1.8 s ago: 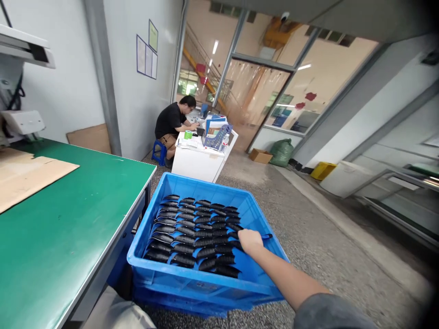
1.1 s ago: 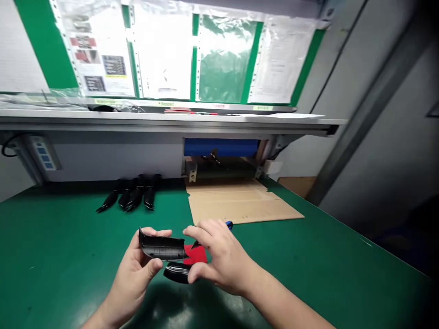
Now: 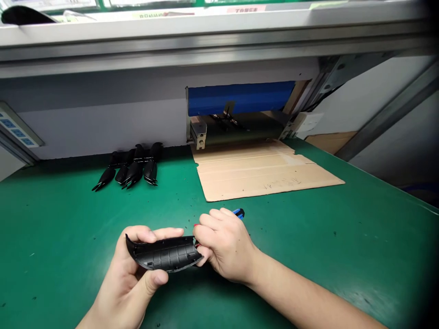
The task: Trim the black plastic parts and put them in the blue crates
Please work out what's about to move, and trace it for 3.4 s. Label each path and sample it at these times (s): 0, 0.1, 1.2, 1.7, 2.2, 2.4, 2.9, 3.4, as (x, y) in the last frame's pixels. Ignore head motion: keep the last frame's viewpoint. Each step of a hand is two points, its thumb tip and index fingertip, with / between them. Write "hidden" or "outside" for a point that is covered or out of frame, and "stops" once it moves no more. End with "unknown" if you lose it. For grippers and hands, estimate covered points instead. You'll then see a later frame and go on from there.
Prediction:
blue utility knife: (237, 215) (238, 215) (216, 247) (212, 219) (238, 220) (240, 222) (205, 240) hidden
curved black plastic shell: (165, 253) (164, 255) (157, 239) (152, 250) (166, 276) (168, 278) (170, 280) (171, 281)
curved black plastic shell: hidden hidden (182, 263) (170, 232) (163, 239) (162, 242) stops
left hand: (163, 263)/(151, 244) (162, 262)/(150, 244) (171, 244)/(169, 243) (176, 255)/(177, 229) (159, 258)/(161, 227) (159, 265)/(161, 231) (164, 264)/(160, 231) (166, 262)/(161, 231)
right hand: (194, 253)/(204, 243) (194, 254)/(205, 244) (207, 252)/(204, 259) (196, 249)/(196, 220) (198, 276)/(194, 240) (193, 274)/(202, 249) (207, 271)/(199, 248) (208, 267)/(214, 263)

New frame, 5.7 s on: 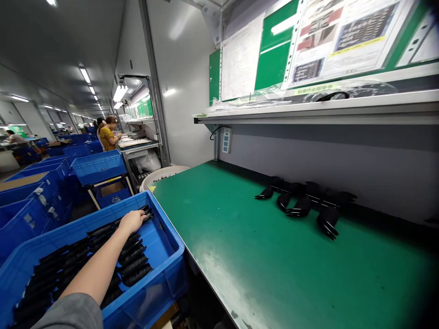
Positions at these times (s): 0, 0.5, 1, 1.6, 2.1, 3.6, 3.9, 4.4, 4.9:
black plastic runner: outside outside outside outside hidden (420, 318) (426, 325) (414, 318) (408, 310)
long black plastic shell: hidden hidden hidden hidden hidden outside outside (348, 328) (333, 313)
left hand: (147, 217)/(144, 216) (150, 217)/(147, 216) (171, 198)/(171, 190) outside unknown

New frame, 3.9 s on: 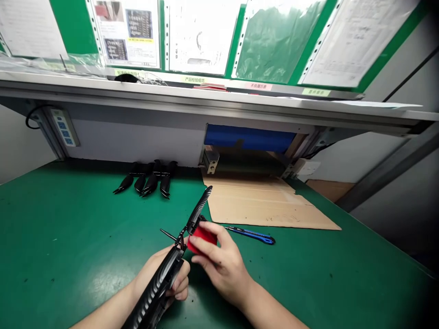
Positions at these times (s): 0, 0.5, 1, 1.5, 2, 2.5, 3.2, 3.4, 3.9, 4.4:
red sanding pad: (202, 241) (200, 242) (209, 230) (209, 246) (227, 228) (223, 238) (204, 244) stops
black plastic runner: (178, 241) (176, 240) (176, 236) (176, 243) (180, 251) (178, 249) (178, 278) (186, 285) (188, 257) (190, 232)
long black plastic shell: (155, 290) (149, 286) (142, 282) (154, 286) (166, 290) (160, 291) (163, 308) (170, 303) (187, 292) (204, 281)
long black plastic shell: (163, 309) (163, 296) (161, 295) (166, 299) hidden hidden (213, 288) (200, 281) hidden hidden
curved black plastic shell: (198, 209) (194, 209) (193, 207) (192, 209) (199, 218) (198, 217) (197, 246) (199, 245) (203, 243) (207, 242)
curved black plastic shell: (200, 222) (200, 222) (195, 231) (199, 224) (203, 230) (202, 228) hidden hidden hidden (178, 205)
left hand: (183, 249)/(184, 267) (180, 246)/(186, 258) (178, 246)/(186, 257) (181, 246)/(192, 246) (187, 250)/(201, 251) (185, 245)/(194, 250) (179, 265)/(175, 264) (191, 299)/(170, 293) outside (184, 238)/(185, 250)
right hand: (200, 250)/(193, 235) (200, 252)/(193, 238) (204, 251)/(196, 241) (211, 244)/(203, 237) (226, 232)/(218, 223) (224, 236)/(216, 232) (214, 244)/(209, 232) (198, 293)/(201, 277) outside (202, 247)/(204, 231)

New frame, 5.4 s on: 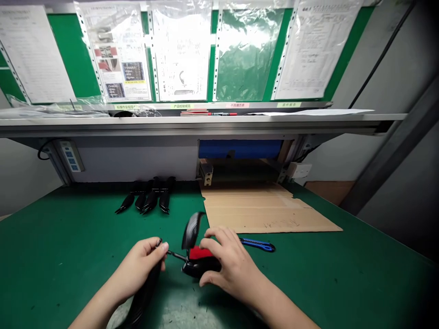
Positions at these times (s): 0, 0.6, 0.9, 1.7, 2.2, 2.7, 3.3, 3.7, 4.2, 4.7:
blue utility knife: (257, 244) (257, 244) (257, 244) (257, 244) (257, 244) (257, 244) (233, 233) (229, 244) (229, 244) (225, 251)
black plastic runner: (176, 255) (176, 244) (178, 240) (166, 253) (1, 233) hidden hidden hidden hidden hidden
long black plastic shell: (142, 300) (159, 287) (193, 269) (189, 268) (188, 271) (187, 274) (175, 275) (181, 281) (176, 304) (178, 305)
long black plastic shell: hidden hidden hidden hidden hidden hidden (188, 273) (192, 286) hidden hidden
curved black plastic shell: (192, 229) (224, 239) hidden hidden hidden hidden (216, 266) hidden hidden hidden
left hand: (169, 242)/(163, 264) (170, 240)/(172, 257) (178, 251)/(180, 260) (172, 242)/(178, 247) (75, 205)/(84, 203) (180, 268)/(196, 262) (178, 251)/(182, 241) (189, 268)/(189, 291) (194, 281)/(199, 302) (188, 286)/(184, 311)
right hand: (200, 281)/(199, 250) (206, 250)/(213, 244) (190, 285)/(190, 258) (189, 268)/(189, 257) unknown

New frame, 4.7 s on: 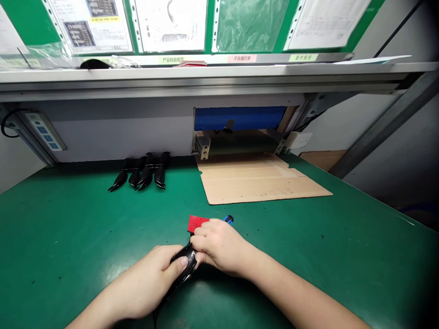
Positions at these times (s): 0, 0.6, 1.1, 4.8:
blue utility knife: (227, 220) (236, 215) (240, 213) hidden
long black plastic shell: (179, 272) (177, 259) (179, 254) hidden
left hand: (189, 255)/(185, 276) (183, 236)/(192, 238) (187, 238)/(192, 233) unknown
right hand: (188, 259)/(202, 253) (197, 250)/(202, 231) (198, 250)/(203, 229) unknown

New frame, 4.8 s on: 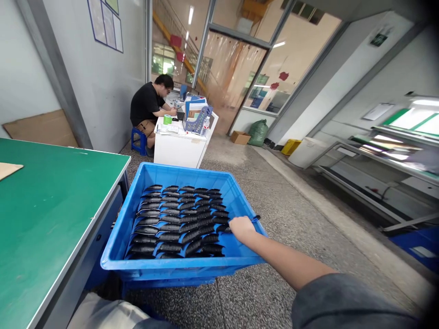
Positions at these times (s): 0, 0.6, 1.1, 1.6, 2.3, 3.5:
blue utility knife: (255, 218) (253, 216) (201, 223) (80, 237) hidden hidden
right hand: (231, 231)/(234, 226) (225, 224)/(228, 221) (138, 244)/(144, 237) (63, 253)/(73, 250) unknown

